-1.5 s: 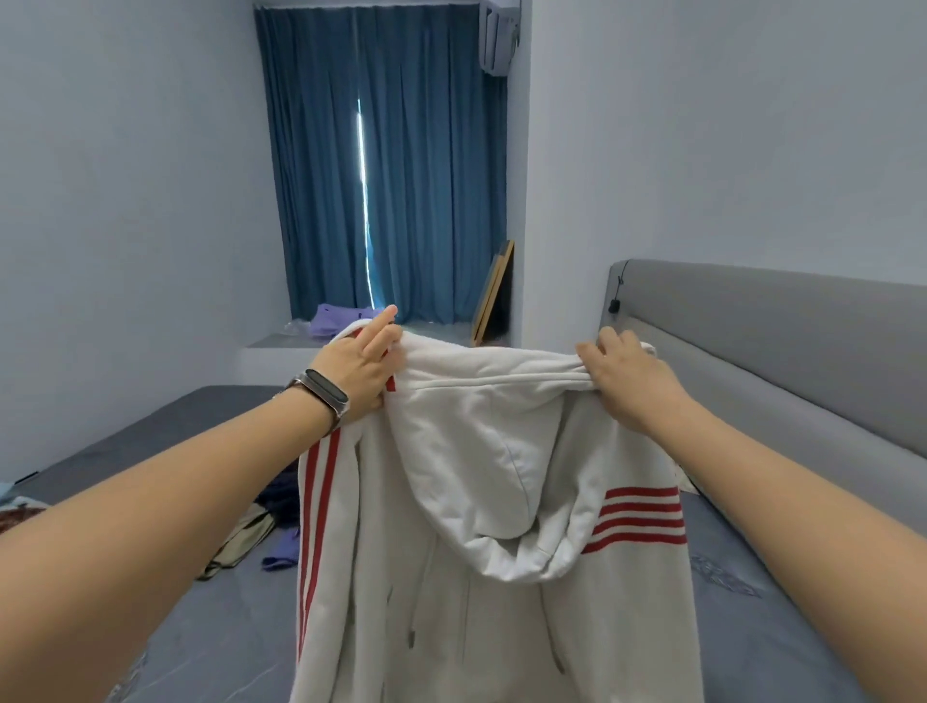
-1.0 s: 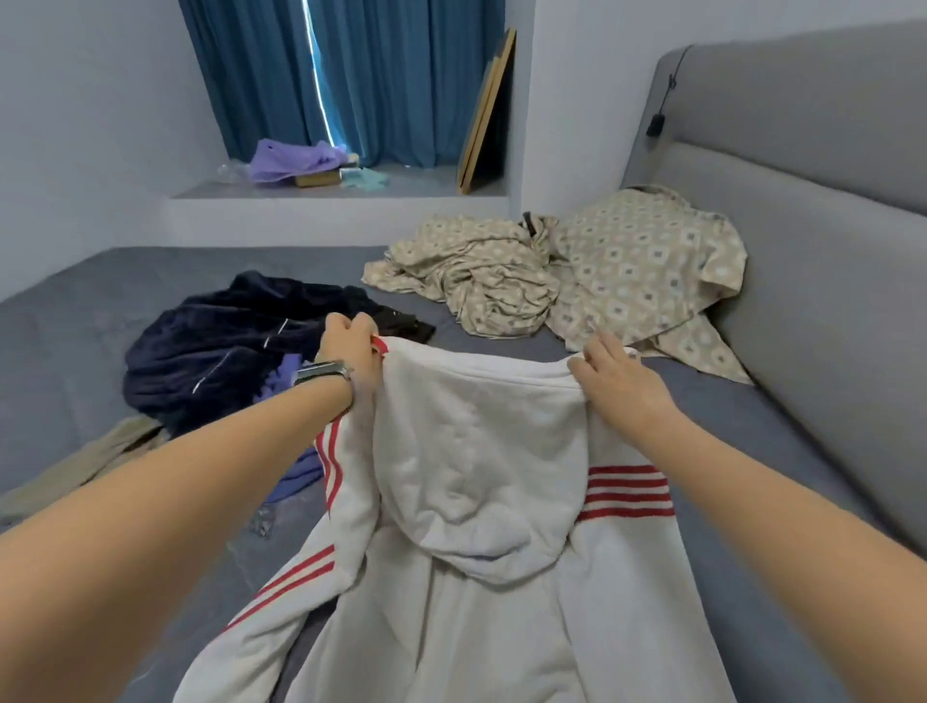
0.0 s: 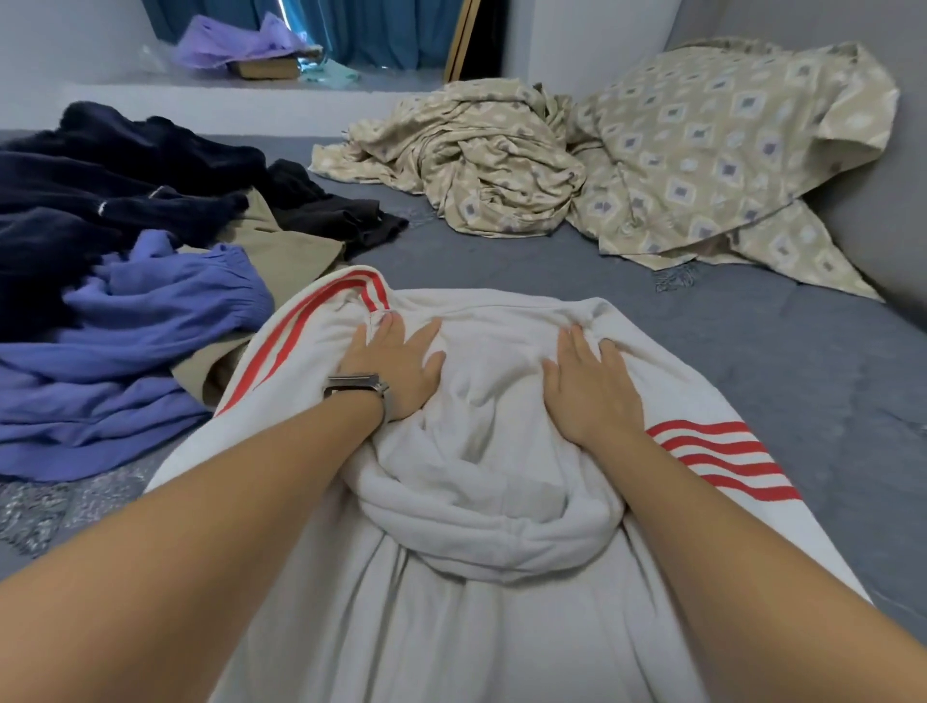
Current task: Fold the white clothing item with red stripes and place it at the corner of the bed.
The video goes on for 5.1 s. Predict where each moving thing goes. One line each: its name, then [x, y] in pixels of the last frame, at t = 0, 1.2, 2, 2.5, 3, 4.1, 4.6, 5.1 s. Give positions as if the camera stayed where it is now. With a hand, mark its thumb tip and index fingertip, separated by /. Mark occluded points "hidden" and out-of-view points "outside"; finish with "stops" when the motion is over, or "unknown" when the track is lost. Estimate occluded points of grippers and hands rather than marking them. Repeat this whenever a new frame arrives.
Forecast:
white hoodie with red stripes: [492, 565] [492, 565] [458, 626] outside [455, 584] [431, 592] [466, 569] [459, 549]
left hand: [438, 348]/[434, 312] [431, 658]/[404, 569] outside unknown
right hand: [549, 355]/[568, 326] [560, 672]/[571, 576] outside unknown

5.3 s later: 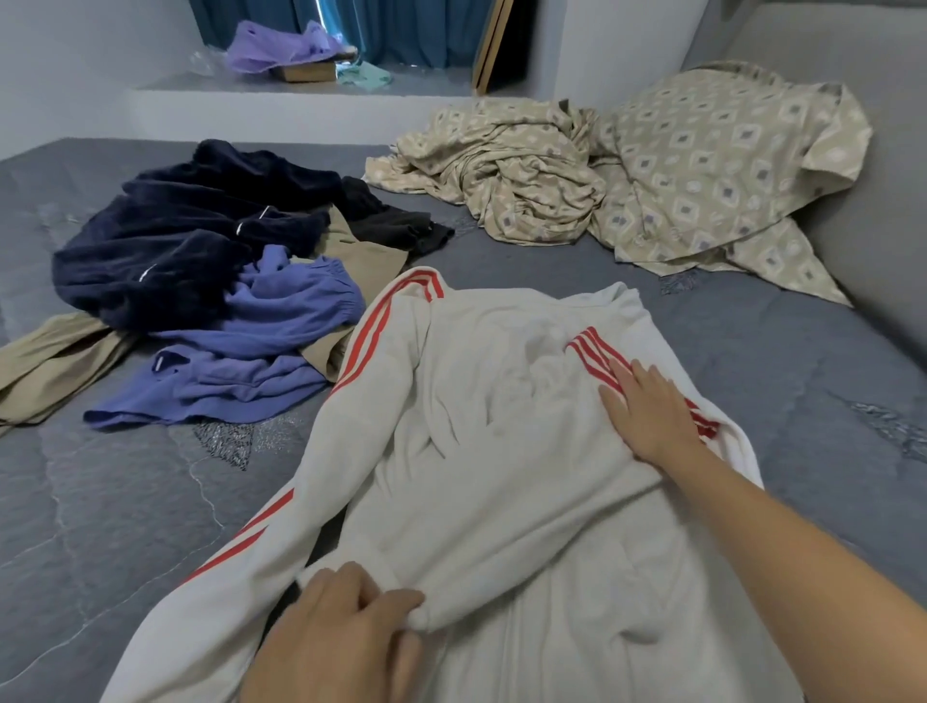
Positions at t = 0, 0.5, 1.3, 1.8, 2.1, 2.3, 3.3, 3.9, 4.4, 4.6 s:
white hoodie with red stripes: [521, 486] [488, 516] [513, 574] [536, 603] [546, 598] [550, 611] [590, 611] [648, 585] [557, 514] [594, 524]
left hand: [408, 634]/[433, 593] outside outside/[323, 669] outside outside outside outside [533, 514]/[539, 464] [491, 392]/[503, 376] [553, 337]/[567, 337]
right hand: [606, 390]/[617, 363] [532, 479]/[560, 424] outside outside outside outside outside/[727, 648] outside [546, 659]/[572, 593] [602, 672]/[642, 603]

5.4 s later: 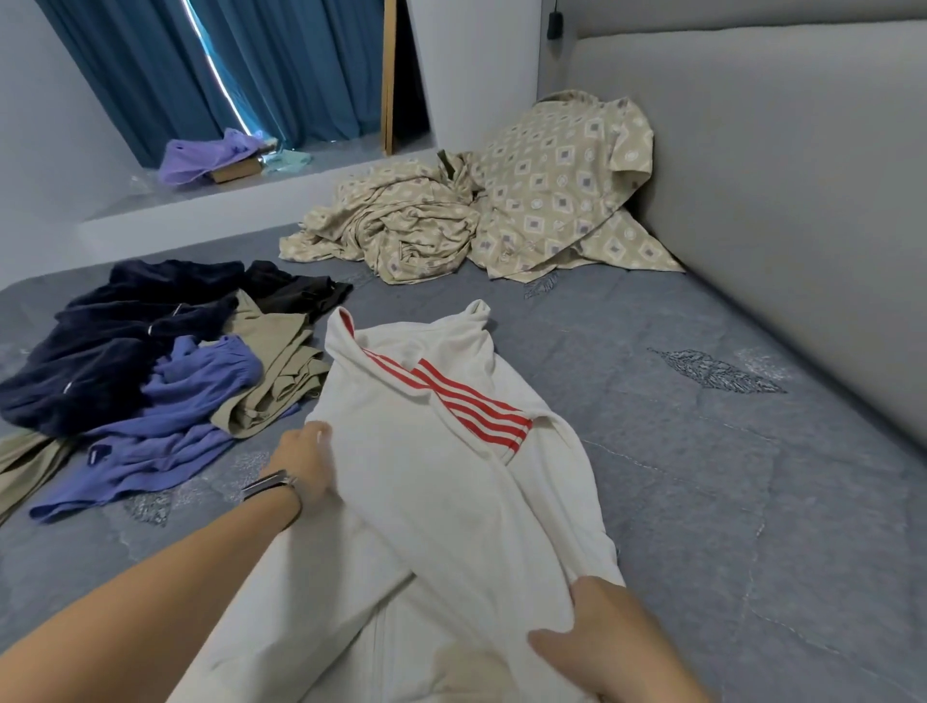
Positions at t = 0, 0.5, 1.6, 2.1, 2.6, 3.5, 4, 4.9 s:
white hoodie with red stripes: [427, 507] [420, 505] [396, 517] [367, 542] [381, 541] [387, 565] [428, 494] [393, 515]
left hand: [320, 460]/[329, 437] [224, 455]/[214, 459] [350, 614]/[343, 592] [201, 693]/[190, 638] outside [192, 700]/[145, 684] [338, 377]/[303, 385] [253, 434]/[254, 389]
right hand: [519, 619]/[564, 614] [523, 555]/[538, 583] [400, 669]/[449, 562] [487, 632]/[543, 588] [496, 664]/[595, 655] [557, 601]/[622, 540] [452, 358]/[507, 344] [455, 386]/[456, 341]

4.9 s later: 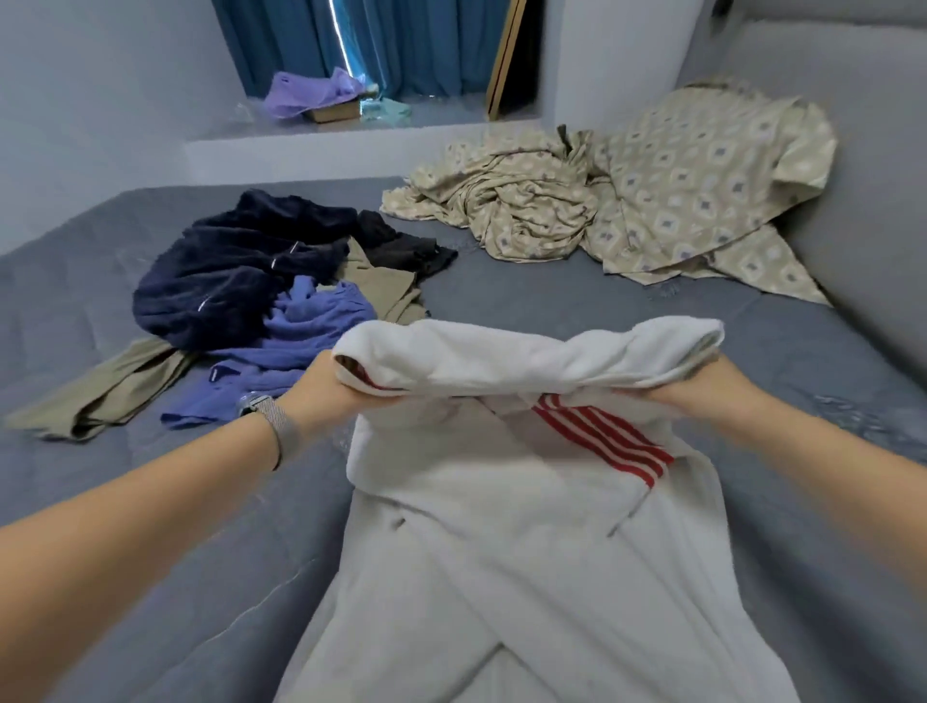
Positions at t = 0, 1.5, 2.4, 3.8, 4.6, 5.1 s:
white hoodie with red stripes: [529, 507] [503, 662] [509, 681] [511, 655] [497, 672] [501, 679]
left hand: [413, 397]/[401, 348] [278, 582]/[275, 618] outside [480, 676]/[465, 578] outside/[276, 702] outside
right hand: [620, 391]/[623, 343] [752, 657]/[753, 647] [823, 687]/[803, 698] [519, 645]/[556, 541] outside outside

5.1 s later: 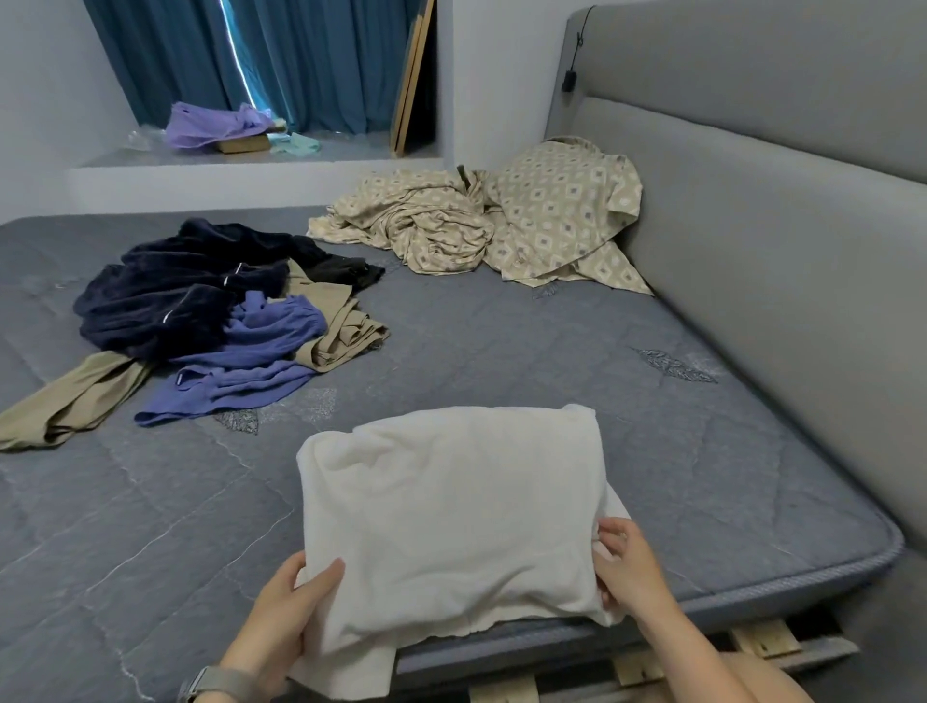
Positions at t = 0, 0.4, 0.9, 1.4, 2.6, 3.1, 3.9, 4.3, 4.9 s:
white hoodie with red stripes: [456, 522] [467, 521] [463, 518] [462, 521] [458, 529] [373, 487] [111, 354] hidden hidden
left hand: [347, 565]/[346, 557] [318, 581]/[316, 578] [383, 562]/[389, 509] [369, 539]/[336, 522] [350, 550]/[358, 529] unknown
right hand: [584, 543]/[590, 534] [646, 505]/[642, 539] [543, 521]/[537, 463] [565, 503]/[599, 478] [552, 493]/[545, 497] unknown

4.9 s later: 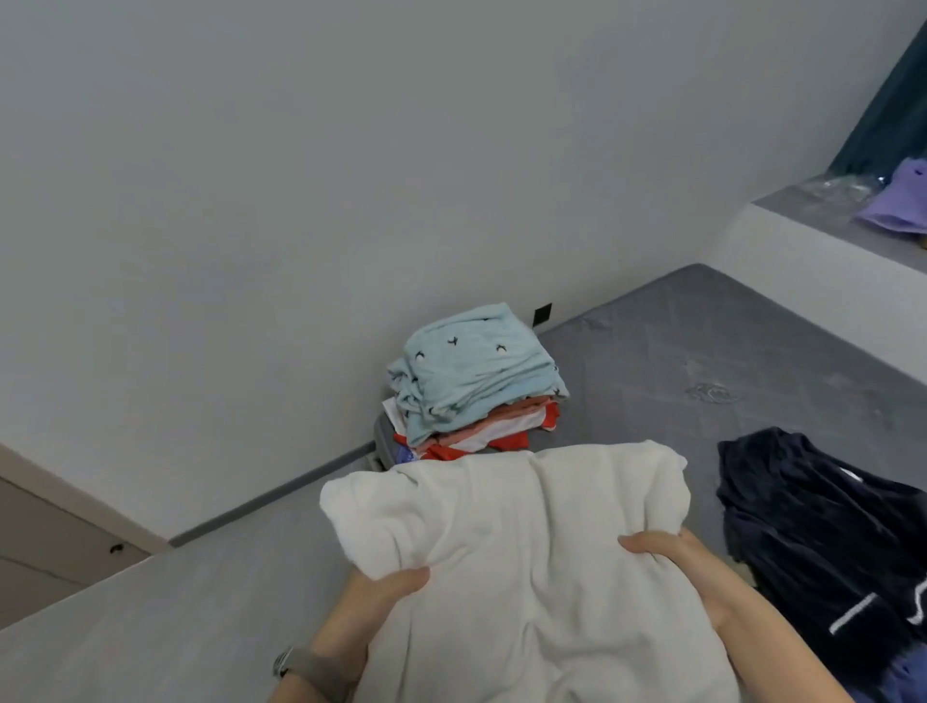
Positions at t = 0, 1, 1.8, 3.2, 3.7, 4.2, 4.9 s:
white hoodie with red stripes: [529, 587] [468, 319] [469, 352] hidden hidden [479, 408] [479, 408]
left hand: [439, 583]/[426, 530] [435, 320]/[425, 330] [466, 363]/[457, 346] unknown
right hand: [622, 557]/[604, 518] [516, 286]/[521, 283] [486, 331]/[497, 318] unknown

